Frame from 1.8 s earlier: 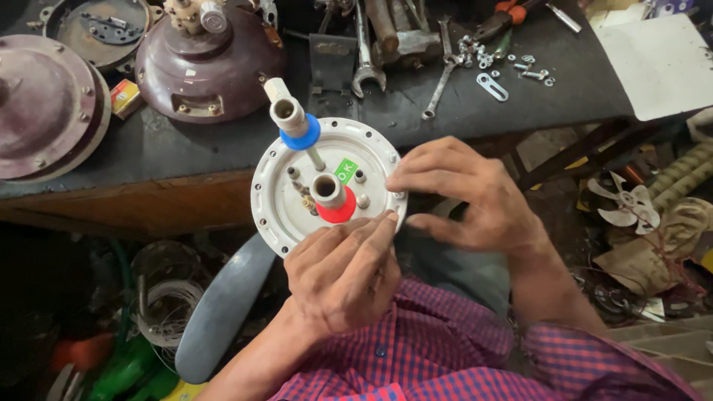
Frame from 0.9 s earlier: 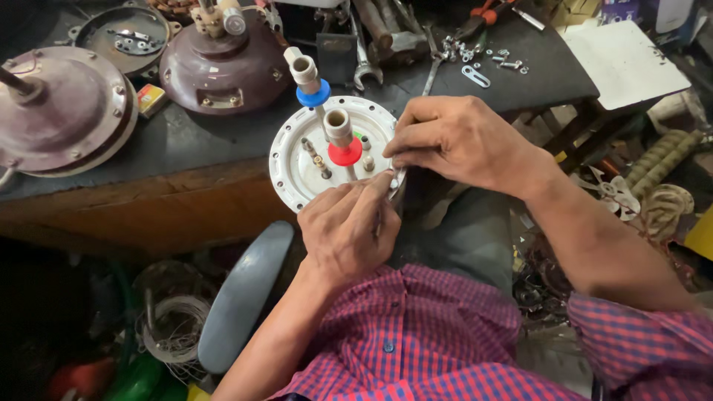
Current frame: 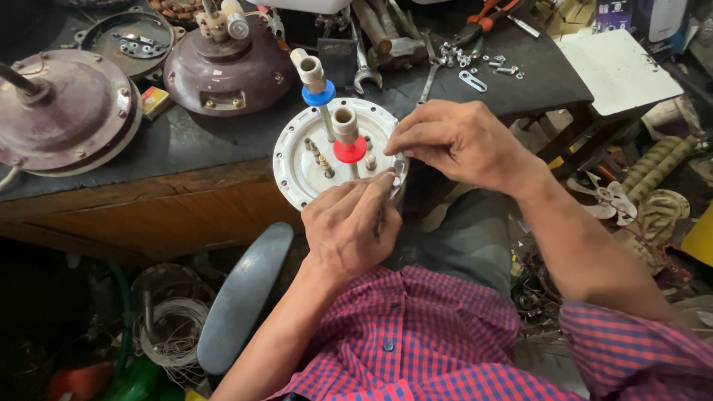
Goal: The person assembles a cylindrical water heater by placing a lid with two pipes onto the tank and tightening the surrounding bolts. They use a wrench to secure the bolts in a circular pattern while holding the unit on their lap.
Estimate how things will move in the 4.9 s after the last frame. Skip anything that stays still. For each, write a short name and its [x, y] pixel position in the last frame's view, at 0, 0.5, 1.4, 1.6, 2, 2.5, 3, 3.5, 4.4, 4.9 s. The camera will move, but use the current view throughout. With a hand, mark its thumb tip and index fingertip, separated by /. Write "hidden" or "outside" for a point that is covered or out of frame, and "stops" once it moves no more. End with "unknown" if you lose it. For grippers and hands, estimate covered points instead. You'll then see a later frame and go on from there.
water heater tank with white lid and two pipes: [340, 159] [340, 157] [342, 156] [342, 157] [344, 159] [348, 150] [346, 159] [352, 159] [351, 157] [367, 160]
small silver open-ended wrench: [421, 32] [421, 32] [421, 32] [421, 32] [421, 32] [421, 32] [421, 32] [421, 32] outside [471, 185]
left hand: [382, 197]/[390, 171] [381, 193]/[389, 168] [382, 195]/[392, 169] [394, 190]/[392, 166] [394, 191]/[394, 148] [398, 182]/[393, 152] [395, 201]/[406, 161] [383, 211]/[413, 168] [392, 192]/[412, 156] [403, 195]/[419, 151]
right hand: [406, 154]/[390, 145] [407, 159]/[397, 146] [418, 155]/[404, 146] [439, 106]/[435, 98] [456, 66]/[454, 56] [397, 203]/[404, 175] [397, 193]/[399, 182] [448, 149]/[432, 142] [472, 7]/outside [490, 177]/[475, 171]

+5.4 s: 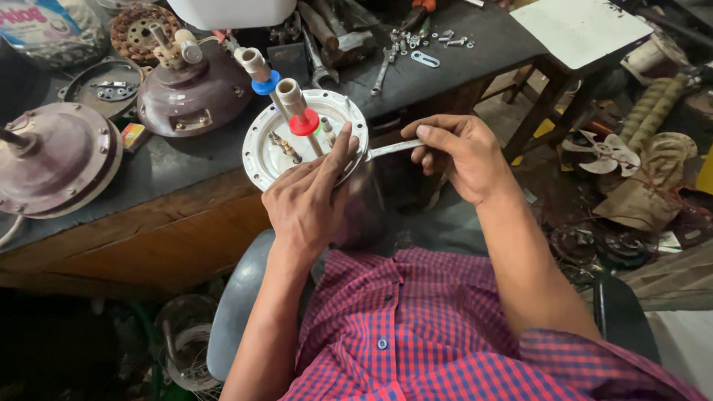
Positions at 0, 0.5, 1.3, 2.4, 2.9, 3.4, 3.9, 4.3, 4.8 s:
water heater tank with white lid and two pipes: [310, 154] [305, 152] [305, 158] [290, 147] [289, 141] [297, 138] [304, 132] [296, 137] [310, 148]
small silver open-ended wrench: [405, 145] [404, 141] [402, 178] [391, 158] [398, 136] [411, 126] [402, 146] [377, 156] [417, 150]
left hand: [349, 172]/[349, 127] [349, 172]/[348, 128] [348, 179]/[348, 128] [345, 153]/[334, 104] [345, 155]/[335, 107] [353, 144]/[353, 113] [358, 143]/[355, 111] [354, 151]/[350, 105] [345, 163]/[338, 111]
right hand: [425, 130]/[410, 133] [429, 123]/[412, 126] [439, 181]/[419, 169] [430, 154]/[409, 143] [421, 124]/[402, 127] [429, 122]/[410, 121] [420, 129]/[401, 128] [394, 157]/[378, 147] [430, 155]/[428, 137]

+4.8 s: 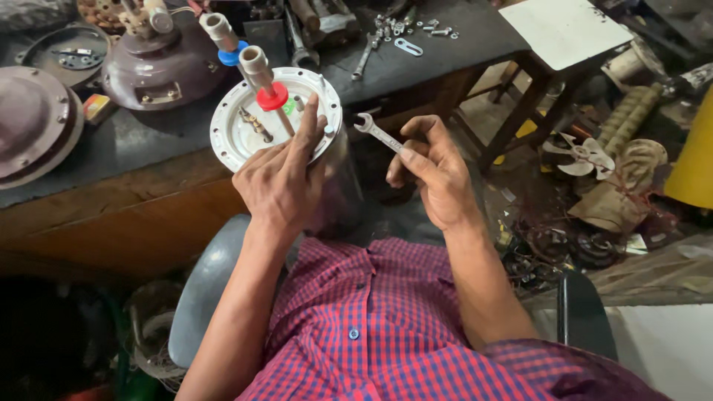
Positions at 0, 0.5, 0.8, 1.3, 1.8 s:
small silver open-ended wrench: [390, 141] [395, 142] [375, 134] [373, 129] [362, 120]
right hand: [406, 150]/[405, 132] [411, 144]/[401, 143] [406, 126]/[385, 136] [394, 123]/[375, 129] [387, 107]/[369, 119]

